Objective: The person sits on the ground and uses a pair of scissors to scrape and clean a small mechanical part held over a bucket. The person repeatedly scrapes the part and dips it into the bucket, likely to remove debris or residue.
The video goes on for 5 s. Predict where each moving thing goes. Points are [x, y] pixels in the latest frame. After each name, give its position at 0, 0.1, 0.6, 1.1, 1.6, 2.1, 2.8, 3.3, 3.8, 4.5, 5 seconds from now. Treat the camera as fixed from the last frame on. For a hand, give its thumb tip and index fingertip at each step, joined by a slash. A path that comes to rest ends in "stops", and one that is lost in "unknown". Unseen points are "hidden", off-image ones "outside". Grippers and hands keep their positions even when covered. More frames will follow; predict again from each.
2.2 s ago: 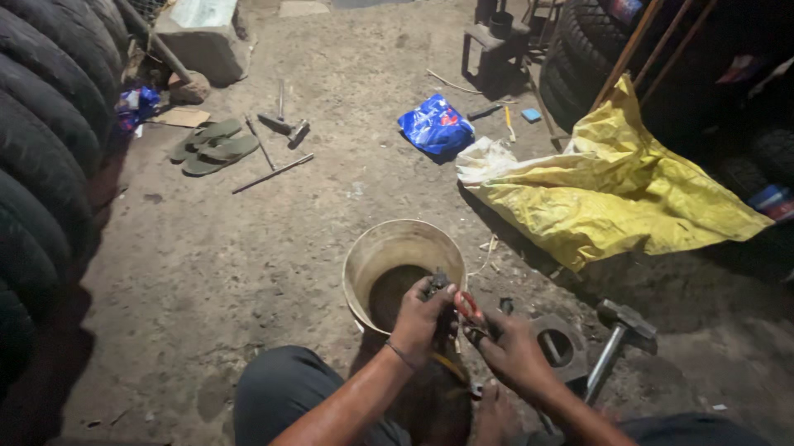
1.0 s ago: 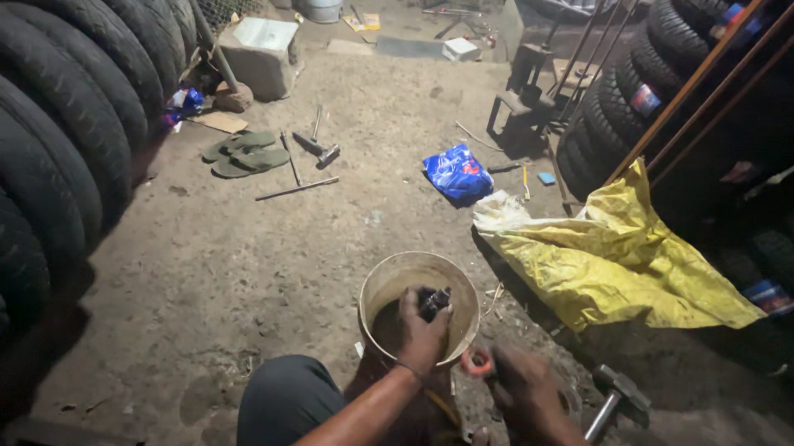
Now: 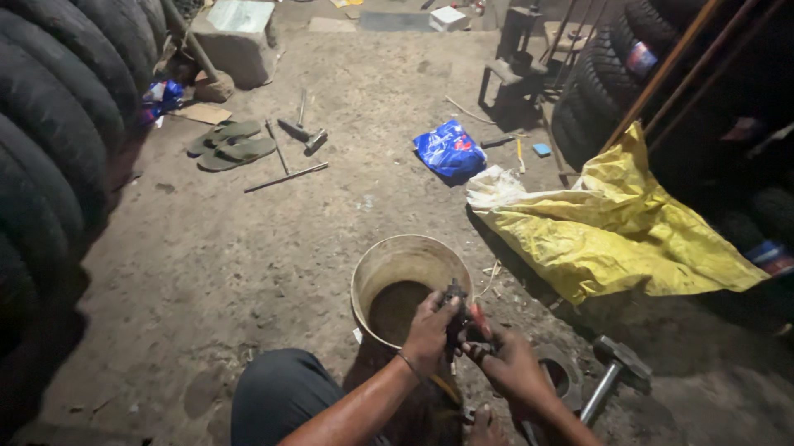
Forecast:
orange-handled scissors: [483, 328] [486, 329] [592, 288] [494, 341] [512, 312] [496, 341] [555, 316] [535, 329] [476, 354] [523, 342] [534, 342]
small dark metal mechanical part: [454, 310] [456, 311] [463, 325] [465, 335] [453, 326] [423, 296] [469, 348] [433, 300] [419, 290] [470, 358] [462, 346]
left hand: [458, 300]/[462, 302] [456, 297]/[462, 297] [479, 339]/[463, 316] [478, 351]/[475, 343] [477, 332]/[476, 337] [439, 294]/[433, 285] [478, 351]/[482, 346] [446, 301]/[445, 291] [440, 297]/[438, 280] [474, 374]/[490, 359] [465, 358]/[477, 343]
right hand: [468, 350]/[466, 331] [477, 349]/[471, 345] [560, 294]/[555, 297] [507, 352]/[507, 337] [506, 328]/[506, 306] [480, 334]/[477, 314] [538, 317]/[546, 312] [535, 334]/[522, 324] [475, 368]/[469, 346] [522, 336]/[531, 328] [527, 336]/[517, 324]

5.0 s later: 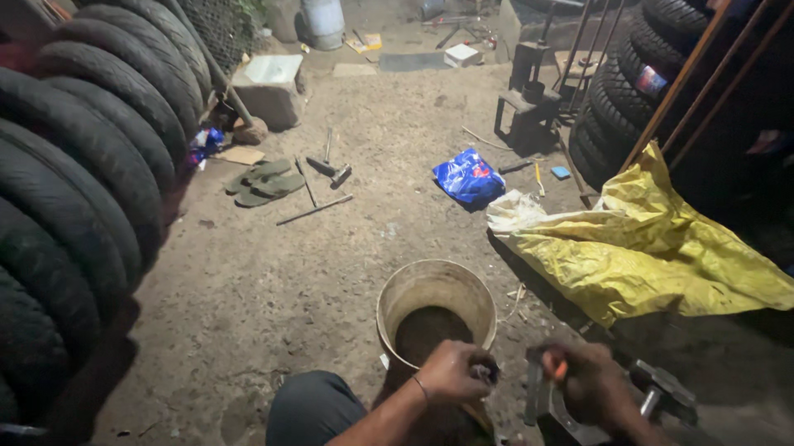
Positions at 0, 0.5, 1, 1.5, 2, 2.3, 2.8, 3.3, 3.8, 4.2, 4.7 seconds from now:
orange-handled scissors: [556, 367] [544, 355] [542, 361] [571, 333] [576, 345] [583, 347] [573, 364] [562, 376] [556, 380] [545, 349] [539, 341]
small dark metal mechanical part: [483, 372] [496, 378] [499, 383] [415, 322] [448, 321] [466, 331] [476, 349] [476, 355] [482, 347] [481, 353] [482, 358]
left hand: [485, 383]/[497, 368] [506, 394]/[521, 341] [506, 400]/[515, 367] [436, 309]/[431, 317] [448, 337]/[453, 309] [473, 345]/[472, 315] [492, 371]/[494, 336] [494, 378]/[486, 341] [491, 368]/[480, 327] [471, 362]/[493, 336] [485, 375]/[492, 341]
right hand: [548, 360]/[537, 348] [534, 353]/[530, 355] [517, 347]/[518, 354] [547, 308]/[548, 325] [564, 301]/[551, 301] [533, 335]/[529, 332] [520, 358]/[521, 352] [513, 360]/[508, 351] [515, 342]/[516, 335] [514, 348]/[511, 340] [505, 355]/[502, 353]

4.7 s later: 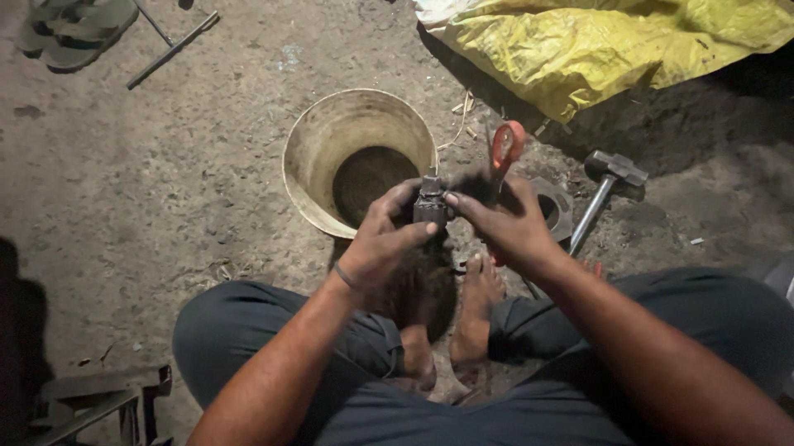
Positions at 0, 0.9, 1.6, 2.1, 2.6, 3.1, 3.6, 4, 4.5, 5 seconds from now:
orange-handled scissors: [499, 171] [530, 197] [512, 202] [529, 184] [483, 197] [468, 213] [525, 148] [578, 131] [582, 110] [468, 181]
small dark metal mechanical part: [429, 208] [422, 206] [432, 208] [437, 214] [413, 202] [410, 197] [421, 215] [414, 196] [393, 182] [400, 181]
left hand: [435, 229]/[441, 183] [445, 232]/[438, 184] [443, 232]/[442, 188] [421, 210]/[434, 180] [417, 183]/[423, 164] [410, 185]/[419, 170] [412, 201]/[437, 187] [442, 195]/[426, 172] [377, 164]/[392, 158] [405, 174]/[406, 159]
right hand: [457, 199]/[454, 194] [472, 198]/[472, 190] [468, 200]/[461, 206] [489, 178]/[483, 184] [462, 187]/[469, 185] [432, 222]/[446, 209] [483, 164]/[484, 170] [524, 155]/[523, 158] [531, 133]/[542, 108] [446, 211]/[440, 213]

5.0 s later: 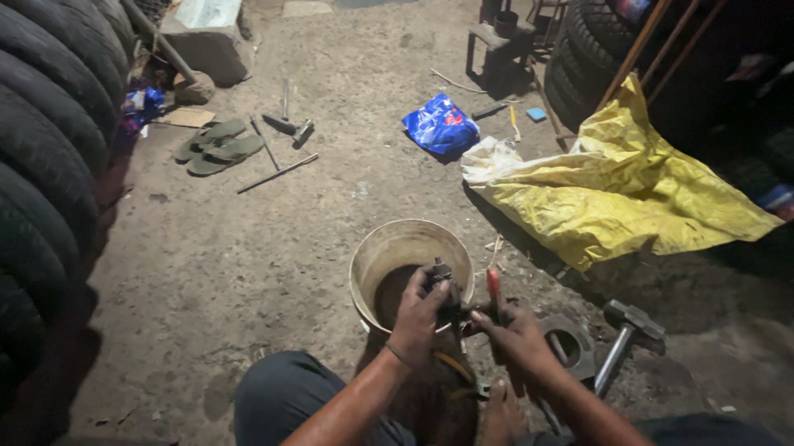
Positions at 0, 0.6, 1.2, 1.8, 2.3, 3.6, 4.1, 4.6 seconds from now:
orange-handled scissors: [495, 301] [522, 285] [538, 275] [567, 266] [511, 300] [560, 269] [514, 300] [569, 263]
small dark metal mechanical part: [442, 291] [452, 292] [432, 286] [437, 299] [464, 302] [458, 302] [421, 286] [403, 280]
left hand: [446, 286]/[448, 275] [461, 299]/[461, 288] [421, 275]/[439, 277] [426, 285]/[448, 285] [480, 314]/[460, 298] [457, 295]/[461, 298] [410, 269]/[424, 274] [395, 261]/[402, 259]
right hand: [475, 323]/[469, 326] [501, 295]/[494, 306] [507, 285]/[505, 292] [532, 273]/[532, 277] [501, 307]/[499, 291] [534, 281]/[537, 274] [498, 307]/[501, 316] [541, 253]/[545, 269]

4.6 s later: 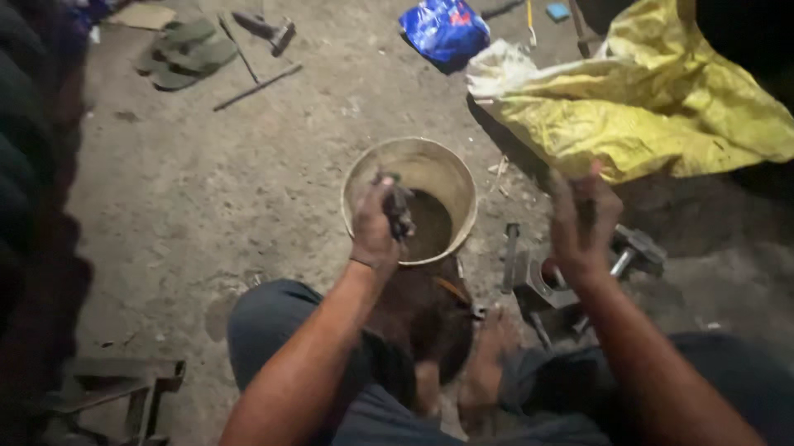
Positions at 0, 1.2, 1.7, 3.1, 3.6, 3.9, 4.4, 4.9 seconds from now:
orange-handled scissors: [588, 186] [594, 211] [568, 229] [565, 233] [540, 265] [559, 228] [533, 265] [517, 231]
small dark metal mechanical part: [396, 206] [454, 222] [460, 232] [468, 236] [455, 232] [455, 231] [448, 229] [464, 227]
left hand: [387, 184]/[395, 182] [463, 235]/[465, 204] [473, 251]/[470, 216] [472, 249]/[473, 218] [473, 248]/[450, 216] [471, 250]/[451, 212] [469, 241]/[445, 210] [466, 241]/[469, 208]
right hand: [556, 174]/[557, 193] [549, 205]/[533, 212] [510, 233]/[510, 224] [520, 232]/[519, 229] [499, 237]/[501, 227] [515, 226]/[514, 226] [495, 240]/[506, 230] [491, 232]/[492, 219]

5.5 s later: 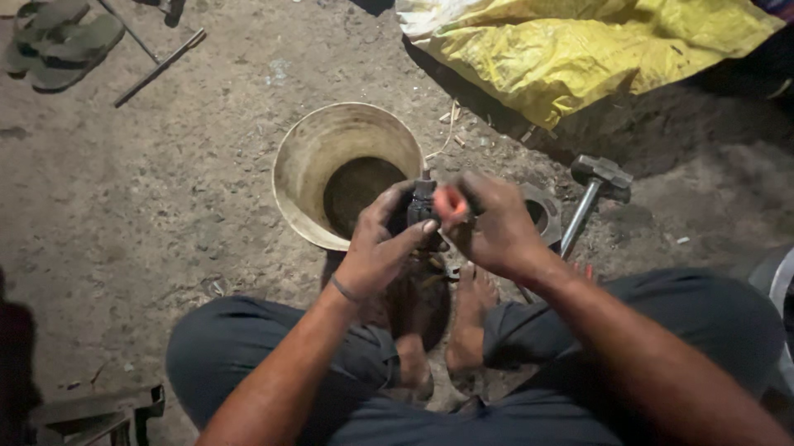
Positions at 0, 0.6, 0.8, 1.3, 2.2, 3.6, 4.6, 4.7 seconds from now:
orange-handled scissors: [450, 207] [526, 184] [526, 194] [515, 203] [507, 202] [496, 193] [582, 178] [592, 149]
small dark metal mechanical part: [424, 208] [400, 215] [405, 219] [416, 216] [410, 213] [432, 212] [427, 212] [426, 208]
left hand: [430, 229]/[425, 190] [425, 231]/[410, 192] [423, 230]/[418, 192] [432, 235]/[412, 198] [432, 231]/[408, 186] [435, 232]/[425, 187] [444, 239]/[428, 200] [438, 224]/[433, 191]
right hand: [438, 218]/[453, 207] [473, 185]/[471, 192] [474, 203]/[474, 195] [468, 207]/[474, 203] [470, 203]/[470, 198] [443, 227]/[445, 205] [520, 206]/[505, 185] [539, 171]/[525, 163]

